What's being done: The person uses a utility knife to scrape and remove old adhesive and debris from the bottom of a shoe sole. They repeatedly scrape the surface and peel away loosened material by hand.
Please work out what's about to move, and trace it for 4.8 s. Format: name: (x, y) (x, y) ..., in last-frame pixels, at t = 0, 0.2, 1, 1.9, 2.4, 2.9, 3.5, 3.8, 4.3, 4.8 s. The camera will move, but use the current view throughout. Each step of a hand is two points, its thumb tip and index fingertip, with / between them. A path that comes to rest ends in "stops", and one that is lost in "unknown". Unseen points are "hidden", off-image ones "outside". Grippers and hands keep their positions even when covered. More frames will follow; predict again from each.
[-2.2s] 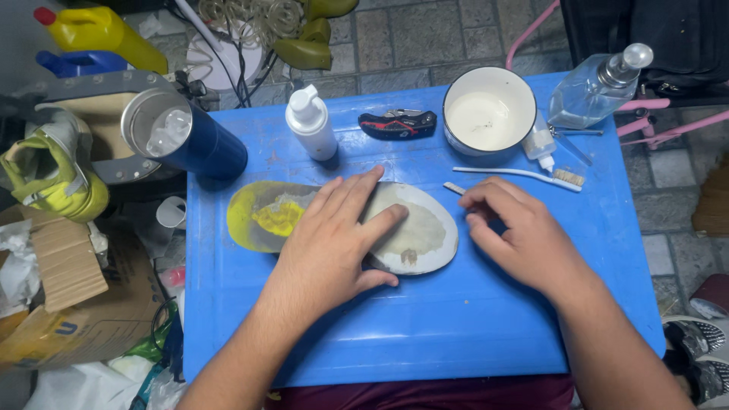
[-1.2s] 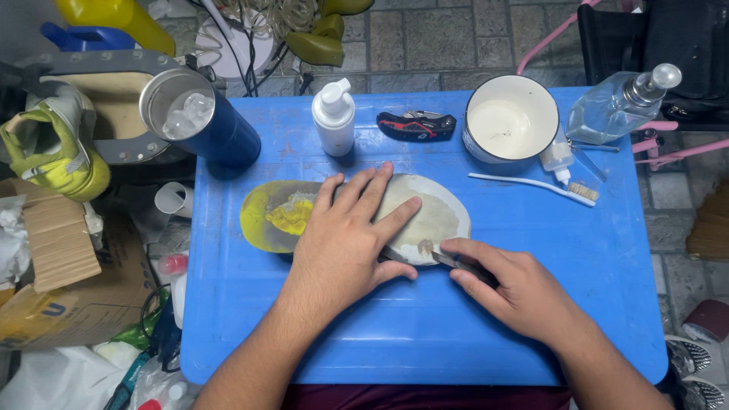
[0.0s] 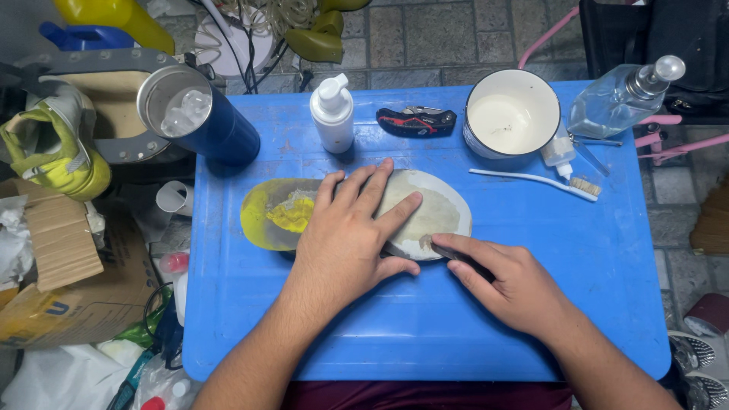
slim gray utility knife: (485, 272) (482, 271) (480, 278) (516, 244) (529, 240) (545, 254) stops
left hand: (413, 277)/(418, 193) (415, 275)/(418, 193) (417, 272)/(420, 192) (428, 252)/(428, 224) (448, 236)/(441, 224) (440, 228)/(436, 209) (441, 221)/(435, 208) (424, 229)/(429, 208) (427, 231)/(430, 209) (440, 242)/(436, 227)
right hand: (453, 269)/(438, 238) (449, 267)/(437, 237) (445, 263)/(434, 233) (485, 239)/(490, 225) (499, 231)/(507, 220) (484, 240)/(493, 223) (454, 250)/(454, 230) (442, 249)/(448, 231) (437, 243)/(445, 228) (443, 239)/(452, 229)

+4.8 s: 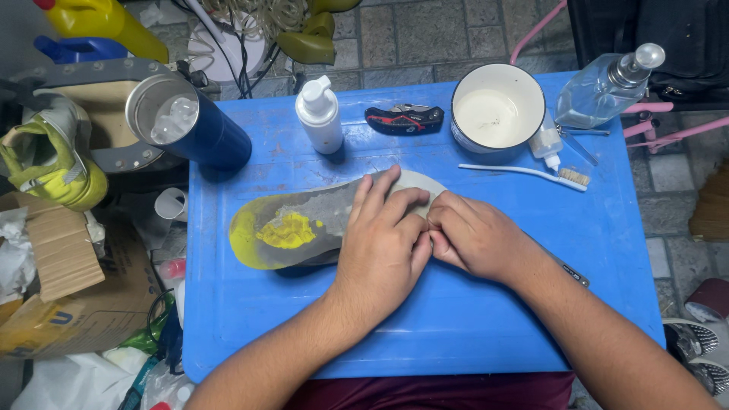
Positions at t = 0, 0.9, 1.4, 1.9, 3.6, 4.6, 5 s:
left hand: (426, 240)/(422, 226) (428, 230)/(426, 212) (429, 234)/(429, 209) (433, 221)/(428, 210) unknown
right hand: (431, 237)/(438, 227) (430, 233)/(436, 218) (437, 226)/(440, 215) (449, 213)/(450, 210) (419, 226)/(424, 221) (443, 212)/(442, 217) (458, 202)/(465, 216)

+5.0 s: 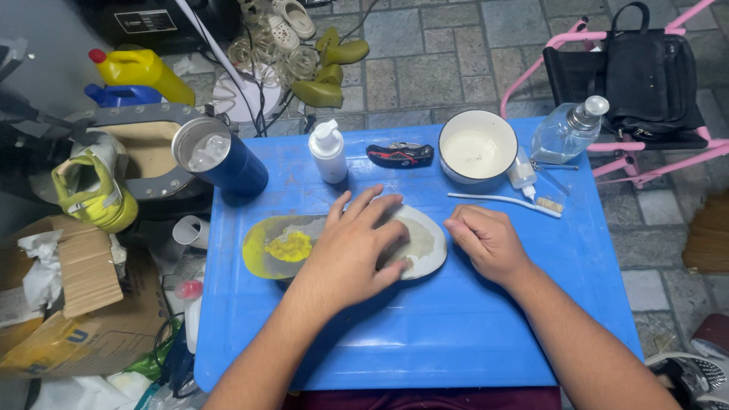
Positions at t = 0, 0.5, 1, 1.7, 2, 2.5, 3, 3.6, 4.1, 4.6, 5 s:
gray and yellow shoe sole: (345, 245) (346, 241) (335, 238) (328, 236) (331, 238) (334, 241) (332, 240) (326, 245) (328, 241) stops
slim gray utility knife: (525, 270) (525, 270) (525, 270) (525, 270) (525, 270) (525, 270) hidden hidden (449, 262) (448, 256) (441, 255)
left hand: (402, 263)/(399, 234) (404, 226)/(402, 207) (388, 229)/(384, 204) (388, 234)/(384, 209) (387, 236)/(384, 213) (390, 238)/(385, 214) (395, 250)/(387, 215) (378, 295)/(390, 226) (381, 291)/(393, 223) (384, 289)/(394, 221) (385, 286)/(395, 219)
right hand: (451, 221)/(457, 235) (437, 256)/(438, 246) (417, 262)/(422, 251) (427, 254)/(430, 244) (417, 262)/(419, 250) (416, 260)/(422, 250) (459, 247)/(464, 227) (450, 259)/(446, 249) (424, 279)/(404, 262) (429, 280)/(400, 255) (428, 279)/(399, 253)

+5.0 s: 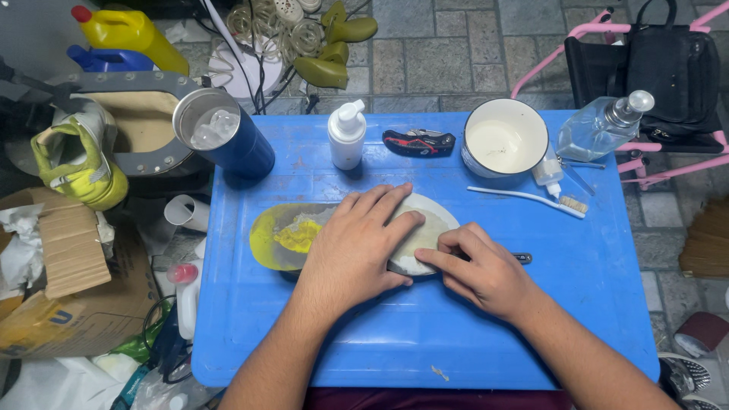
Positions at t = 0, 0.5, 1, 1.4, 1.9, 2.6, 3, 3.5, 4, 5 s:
gray and yellow shoe sole: (354, 238) (354, 236) (353, 248) (365, 280) (374, 270) (358, 269) (361, 263) (366, 253) (361, 253) (360, 250)
slim gray utility knife: (476, 259) (479, 253) (503, 241) (555, 334) (555, 334) (555, 334) (510, 258) (464, 313) (467, 301) (472, 298)
left hand: (404, 285)/(417, 217) (410, 281)/(419, 227) (417, 275)/(409, 263) (435, 303)/(421, 274) (409, 284)/(402, 264) (408, 278)/(400, 261) (355, 294)/(316, 220) (339, 273)/(308, 213) (345, 282)/(312, 219) (407, 308)/(385, 232)
right hand: (445, 279)/(419, 252) (456, 266)/(438, 245) (482, 238)/(476, 218) (446, 272)/(439, 242) (442, 273)/(435, 240) (444, 263)/(440, 233) (491, 234)/(495, 215) (448, 305)/(442, 283) (443, 304)/(435, 289) (442, 307)/(418, 287)

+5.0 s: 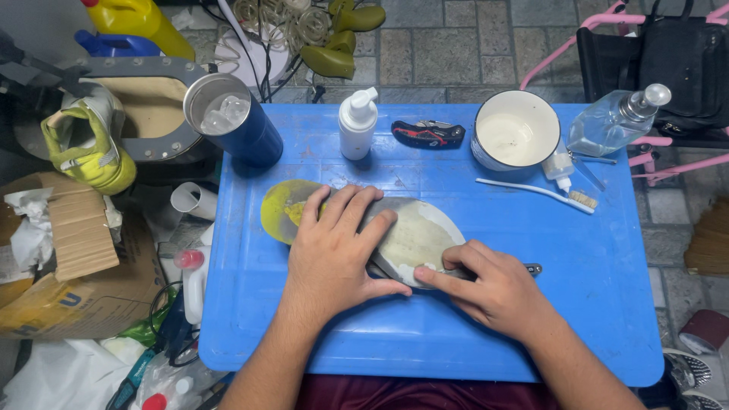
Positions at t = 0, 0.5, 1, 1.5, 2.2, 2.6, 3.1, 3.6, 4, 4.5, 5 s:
right hand: (445, 292)/(421, 272) (445, 291)/(417, 268) (443, 283)/(417, 260) (452, 276)/(435, 248) (448, 285)/(430, 264) (452, 286)/(435, 266) (449, 285)/(431, 263) (442, 288)/(418, 262) (454, 266)/(433, 243) (451, 288)/(436, 268) (449, 289)/(422, 259)

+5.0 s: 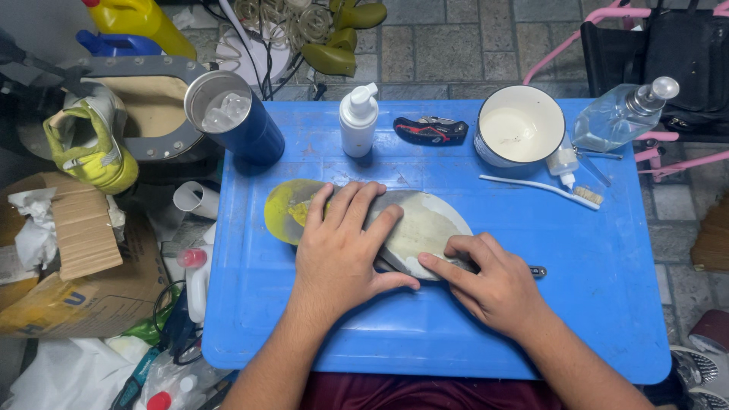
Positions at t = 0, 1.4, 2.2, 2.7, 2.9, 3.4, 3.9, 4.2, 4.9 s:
gray and yellow shoe sole: (368, 230) (369, 229) (367, 224) (363, 225) (361, 223) (349, 232) stops
slim gray utility knife: (481, 266) (477, 265) (513, 235) (518, 244) (521, 251) (494, 264) stops
left hand: (418, 286)/(393, 210) (419, 286)/(394, 210) (418, 283)/(426, 263) (416, 296)/(407, 236) (404, 290)/(408, 184) (370, 302)/(399, 204) (373, 305)/(388, 210) (372, 306)/(390, 209) (372, 303)/(385, 204)
right hand: (452, 285)/(424, 256) (447, 274)/(424, 249) (489, 233)/(493, 211) (491, 244)/(489, 227) (489, 257)/(487, 240) (461, 287)/(449, 271) (469, 286)/(445, 275) (473, 285)/(439, 277) (470, 279)/(441, 276)

